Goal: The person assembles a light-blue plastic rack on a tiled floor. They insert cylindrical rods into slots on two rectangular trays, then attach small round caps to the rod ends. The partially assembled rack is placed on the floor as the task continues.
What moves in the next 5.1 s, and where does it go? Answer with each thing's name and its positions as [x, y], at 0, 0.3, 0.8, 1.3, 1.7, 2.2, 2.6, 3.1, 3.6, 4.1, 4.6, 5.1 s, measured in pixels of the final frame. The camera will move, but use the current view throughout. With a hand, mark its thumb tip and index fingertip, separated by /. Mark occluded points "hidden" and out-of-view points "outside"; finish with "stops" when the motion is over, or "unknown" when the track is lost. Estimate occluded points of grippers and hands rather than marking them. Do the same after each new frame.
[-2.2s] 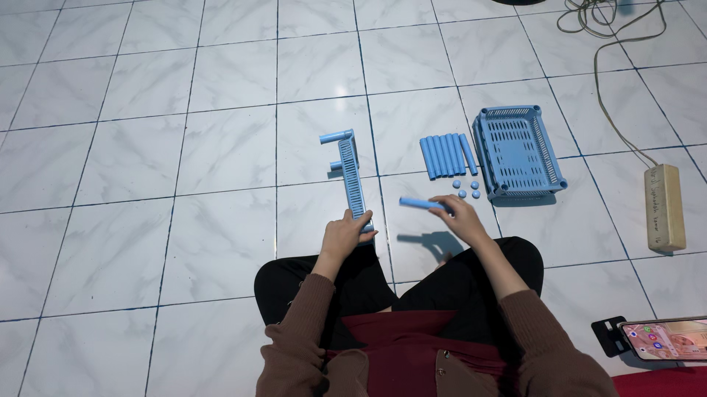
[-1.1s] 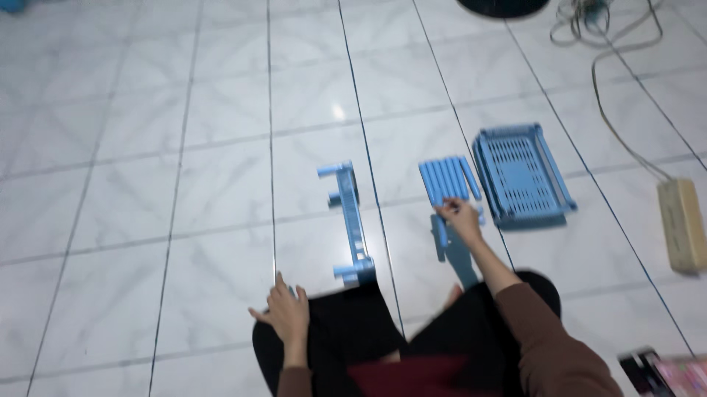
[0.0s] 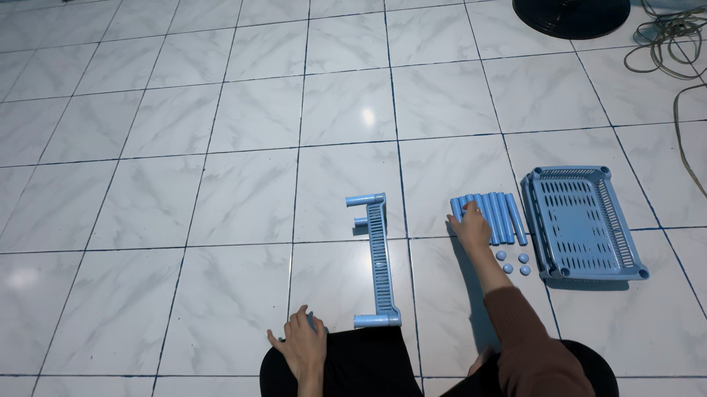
short light-blue leg tube: [368, 321] [368, 321] [368, 321] [368, 321] [368, 321] [360, 313] [362, 310] stops
left hand: [313, 321]/[302, 311] [311, 321]/[304, 311] [316, 326]/[314, 326] [322, 330]/[319, 321] [366, 334]/[354, 311] [376, 318]/[362, 311] [377, 314]/[362, 309] [381, 312]/[363, 309] [379, 315]/[363, 308] [381, 315]/[361, 312] stops
right hand: [448, 218]/[465, 209] [438, 300]/[441, 295] [406, 391]/[412, 378] [404, 389]/[407, 372] [390, 323]/[401, 300] [385, 318]/[391, 314] stops

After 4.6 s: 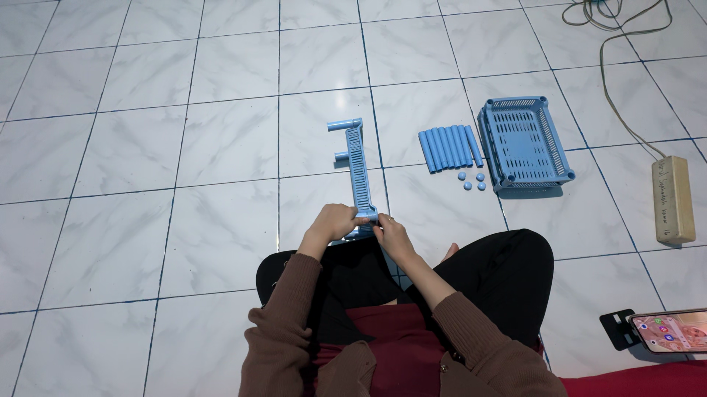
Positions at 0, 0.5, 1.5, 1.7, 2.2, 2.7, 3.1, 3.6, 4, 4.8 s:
left hand: [368, 219]/[351, 223] [368, 218]/[350, 225] [348, 217]/[350, 218] [347, 218]/[350, 218] [351, 224]/[349, 224] [351, 226]/[347, 225] [351, 225]/[349, 225] [352, 221]/[348, 223] [346, 215]/[346, 219] [349, 225]/[349, 225]

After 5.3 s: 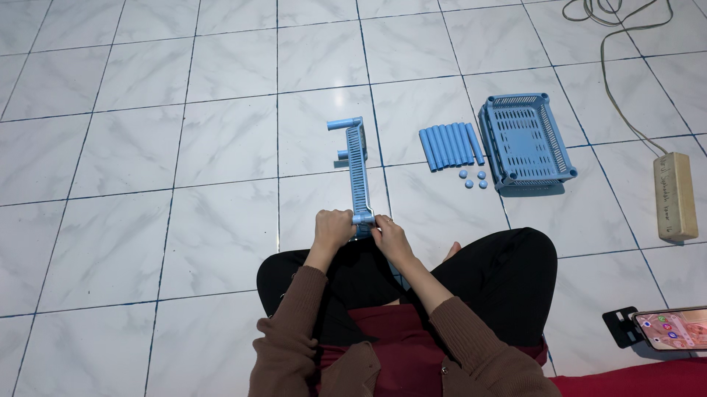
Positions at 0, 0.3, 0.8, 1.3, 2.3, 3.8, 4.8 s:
short light-blue leg tube: [348, 219] [348, 219] [347, 218] [346, 221] [345, 219] [317, 219] [389, 240]
left hand: [350, 221]/[347, 223] [349, 221]/[345, 225] [341, 214]/[343, 219] [347, 233]/[346, 232] [347, 213]/[342, 217] [321, 222]/[320, 226] [391, 253]/[382, 222]
right hand: [373, 228]/[374, 223] [373, 228]/[374, 222] [372, 228]/[374, 223] [373, 229]/[373, 222] [369, 228]/[371, 224] [383, 219]/[384, 214] [387, 247]/[387, 233]

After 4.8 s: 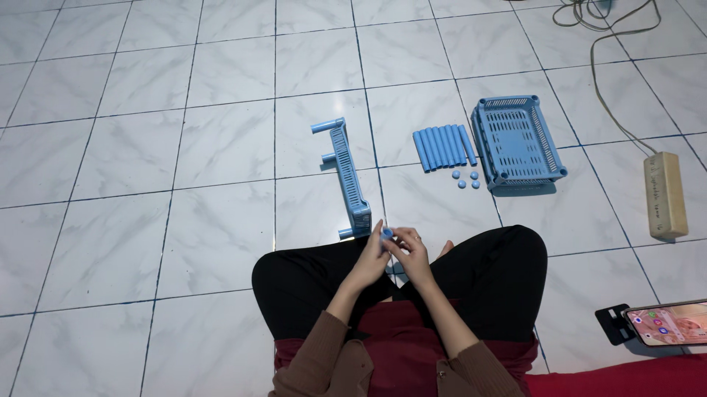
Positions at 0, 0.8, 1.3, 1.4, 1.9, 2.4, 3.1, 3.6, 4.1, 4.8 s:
light-blue slotted plastic tray: [349, 176] [349, 176] [349, 176] [349, 176] [349, 176] [349, 176] [349, 176] [356, 177] [361, 175] [387, 189]
short light-blue leg tube: [387, 235] [464, 189] [453, 159] [454, 156] [450, 164] [446, 175] stops
short light-blue leg tube: [346, 234] [346, 234] [346, 234] [346, 234] [346, 234] [346, 234] [346, 234] [354, 233] [361, 234] [373, 214]
short light-blue leg tube: [329, 158] [329, 158] [329, 158] [329, 158] [329, 158] [329, 158] [329, 158] [329, 158] [336, 160] [375, 241]
left hand: [389, 249]/[380, 219] [392, 277]/[388, 277] [393, 275]/[388, 277] [392, 275]/[388, 277] [391, 275]/[387, 278] [392, 277]/[388, 280] [344, 239]/[334, 221] [354, 238]/[351, 221] [364, 237]/[358, 232] [378, 214]/[373, 211]
right hand: [386, 243]/[386, 229] [455, 188]/[460, 184] [444, 176]/[451, 169] [444, 174]/[452, 168] [441, 182]/[448, 177] [451, 189]/[459, 177] [390, 281]/[391, 269] [372, 234]/[377, 219] [377, 226]/[381, 225] [395, 184]/[393, 191]

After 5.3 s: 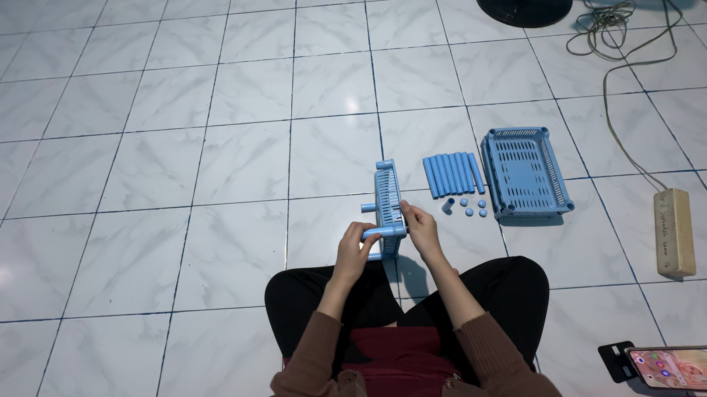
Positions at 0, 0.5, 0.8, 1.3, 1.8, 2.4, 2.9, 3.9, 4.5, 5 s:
short light-blue leg tube: [376, 233] [377, 231] [379, 231] [378, 231] [361, 229] [385, 253] [431, 253] [466, 196] [466, 196] [459, 200]
left hand: [379, 235]/[374, 230] [381, 236]/[380, 219] [379, 233]/[375, 233] [376, 233]/[373, 233] [369, 228]/[363, 236] [395, 260]/[396, 252] [378, 288]/[370, 272] [366, 289]/[363, 287] [366, 288]/[364, 286] [356, 249]/[337, 240]
right hand: [402, 204]/[395, 216] [400, 227]/[399, 221] [398, 226]/[394, 222] [398, 224]/[395, 222] [393, 218]/[390, 216] [402, 249]/[399, 239] [429, 256]/[435, 254] [456, 205]/[464, 201] [455, 212]/[466, 203] [452, 232]/[463, 216]

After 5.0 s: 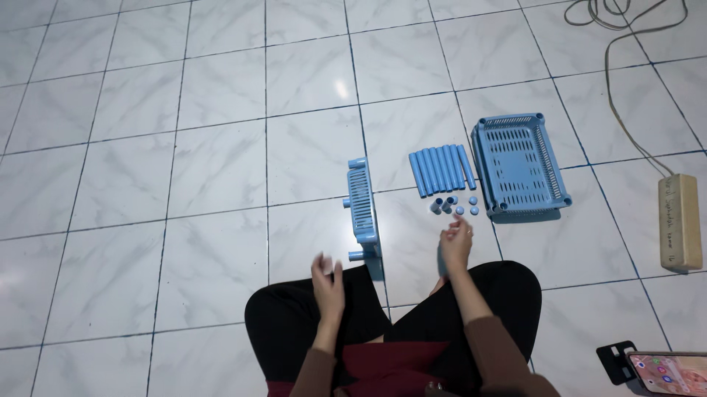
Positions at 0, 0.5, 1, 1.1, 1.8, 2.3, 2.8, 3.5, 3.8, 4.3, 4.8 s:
left hand: [341, 263]/[321, 253] [364, 248]/[341, 227] [359, 265]/[360, 249] [357, 263]/[360, 252] [352, 265]/[355, 254] [358, 261]/[357, 254] [355, 265]/[359, 245] [362, 258]/[364, 251] [362, 251]/[363, 252] [362, 257]/[362, 259] [363, 257]/[362, 258]
right hand: [444, 232]/[454, 215] [383, 286]/[390, 266] [379, 267]/[383, 247] [378, 264]/[383, 249] [378, 245]/[379, 242] [387, 234]/[383, 240] [393, 248]/[389, 239] [387, 257]/[388, 246] stops

